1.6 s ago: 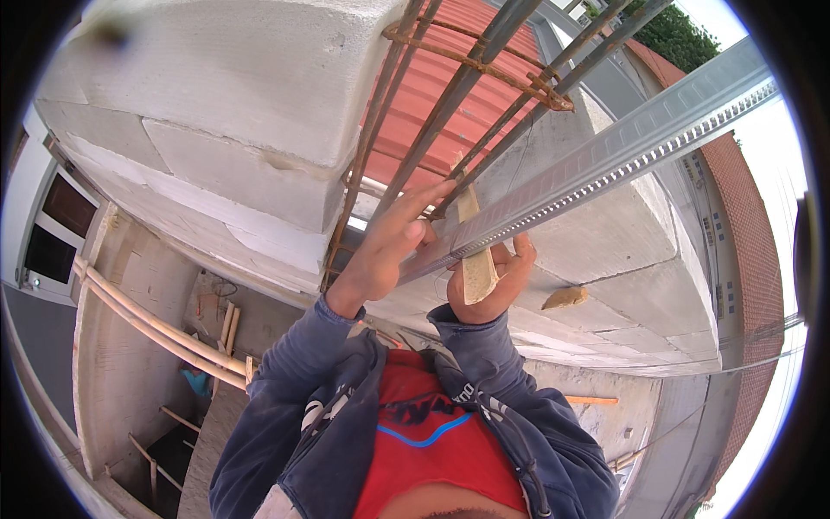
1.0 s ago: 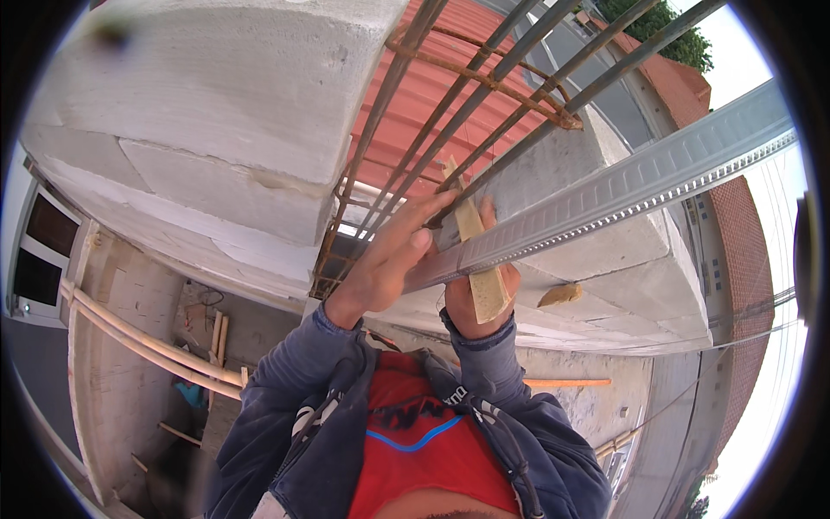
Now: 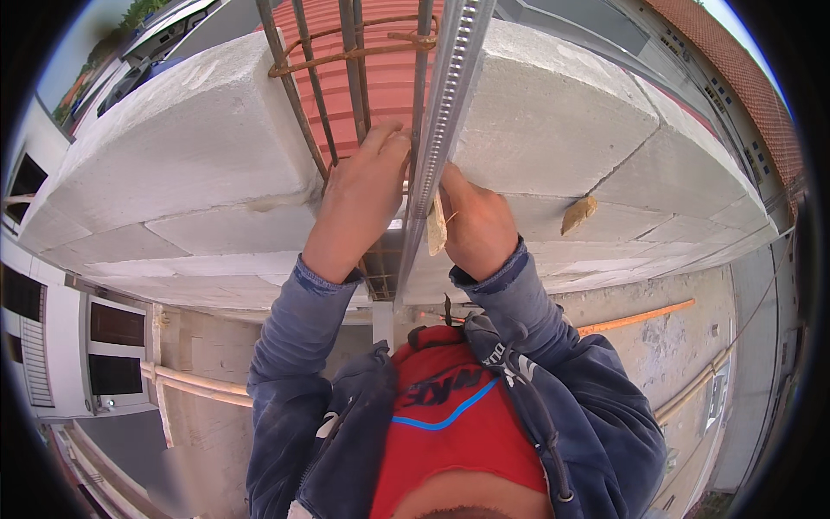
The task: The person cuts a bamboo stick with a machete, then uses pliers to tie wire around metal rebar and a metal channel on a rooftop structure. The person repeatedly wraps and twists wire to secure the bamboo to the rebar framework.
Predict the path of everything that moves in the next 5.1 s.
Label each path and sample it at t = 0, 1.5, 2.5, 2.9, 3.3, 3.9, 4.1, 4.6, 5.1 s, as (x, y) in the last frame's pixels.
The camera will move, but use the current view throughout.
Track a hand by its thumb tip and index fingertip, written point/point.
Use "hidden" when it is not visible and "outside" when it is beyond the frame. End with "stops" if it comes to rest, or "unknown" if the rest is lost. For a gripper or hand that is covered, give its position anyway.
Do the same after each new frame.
flat bamboo stick: (436, 221) (398, 204) (402, 197) (432, 202) stops
thin tie wire: (447, 217) (414, 198) (421, 194) (435, 207) (452, 203) (438, 199) (441, 201) (448, 201) (436, 194)
left hand: (399, 165)/(407, 140) (381, 211)/(379, 194) (367, 185)/(379, 187) (443, 279)/(447, 258) (435, 235)/(461, 218) (427, 224)/(444, 208) (422, 233)/(445, 225) (423, 233)/(438, 205) (458, 264)/(449, 234)
right hand: (438, 195)/(433, 152) (432, 219)/(432, 191) (419, 208)/(424, 196) (431, 201)/(440, 197) (434, 202)/(438, 193) (442, 195)/(446, 183) (450, 186)/(448, 177) (445, 204)/(443, 186) (426, 192)/(437, 186)

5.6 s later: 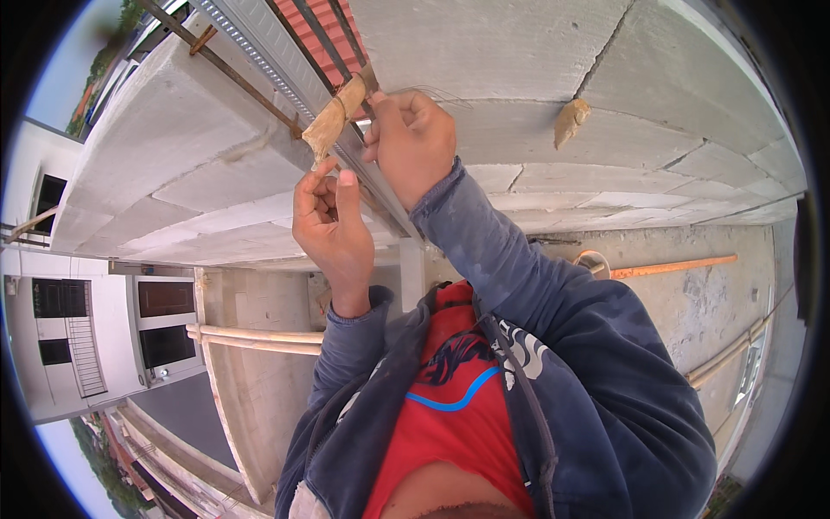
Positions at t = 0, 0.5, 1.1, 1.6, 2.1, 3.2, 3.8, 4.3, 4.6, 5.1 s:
metal pliers with dark handles: hidden hidden (565, 327) (565, 327) (570, 339) (443, 155) (449, 147) (436, 134) (441, 138) (435, 154)
thin tie wire: (363, 114) (386, 93) stops
left hand: (345, 170)/(335, 159) (334, 192)/(323, 182) (455, 357)/(441, 341) (452, 348)/(442, 332) (453, 339)/(441, 325) (431, 161)/(415, 143) (445, 161)/(425, 131) (445, 152)/(429, 121) (435, 148)/(424, 125) (427, 117)/(440, 121)
right hand: (379, 96)/(373, 114) (401, 136)/(387, 145) (530, 331)/(527, 336) (549, 342)/(548, 345) (563, 345)/(560, 348) (475, 189)/(462, 174) (480, 185)/(472, 164) (476, 174)/(480, 159) (470, 173)/(489, 165) (460, 211)/(464, 169)

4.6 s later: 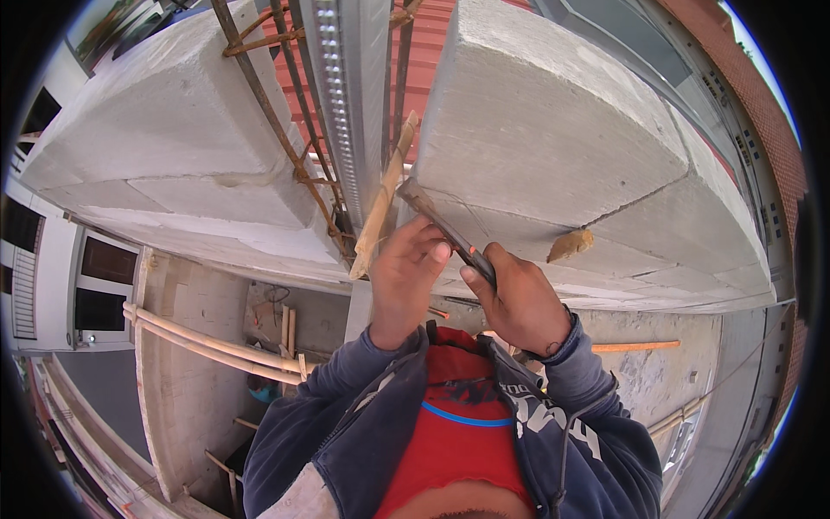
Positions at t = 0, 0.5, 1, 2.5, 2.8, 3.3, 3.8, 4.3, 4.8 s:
metal pliers with dark handles: (447, 231) (439, 247) (435, 238) (428, 255) (424, 250) (423, 248) (424, 245) (409, 252) (398, 246)
flat bamboo stick: (385, 195) (385, 195) (385, 195) (366, 203) (364, 201) (367, 202) (360, 205) stops
thin tie wire: (421, 191) (421, 191) (406, 190) (415, 195) (406, 186) (405, 185) (405, 183) (400, 185) (382, 180)
left hand: (444, 245)/(435, 214) (446, 215)/(454, 216) (391, 235)/(341, 215) (380, 181)/(369, 161) (377, 184)/(361, 162) (381, 186)/(360, 163) (375, 184)/(363, 164) (375, 177)/(363, 158) (367, 176)/(355, 154)
right hand: (467, 275)/(485, 270) (450, 310)/(461, 267) (457, 293)/(474, 257) (452, 313)/(440, 296) (452, 311)/(402, 269) (425, 290)/(419, 273) (441, 289)/(440, 254) (416, 313)/(429, 261) (405, 298)/(385, 300)

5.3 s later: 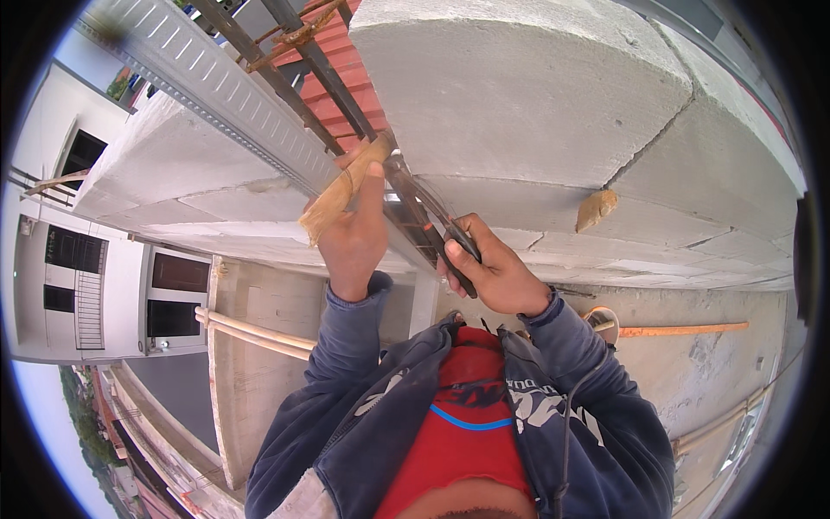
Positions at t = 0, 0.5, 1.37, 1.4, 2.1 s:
metal pliers with dark handles: (428, 221) (448, 210) (422, 229) (422, 230) (407, 232)
flat bamboo stick: (346, 187) (367, 177) (338, 194) stops
thin tie wire: (392, 161) (405, 172) (388, 167) (386, 168) (381, 169)
left hand: (377, 170)/(365, 151) (389, 161)/(383, 151) (371, 172)/(366, 158) (369, 174)/(364, 160) (368, 168)/(355, 152)
right hand: (449, 243)/(440, 238) (476, 263)/(490, 241) (433, 289)/(437, 244) (435, 286)/(438, 242) (430, 254)/(399, 261)

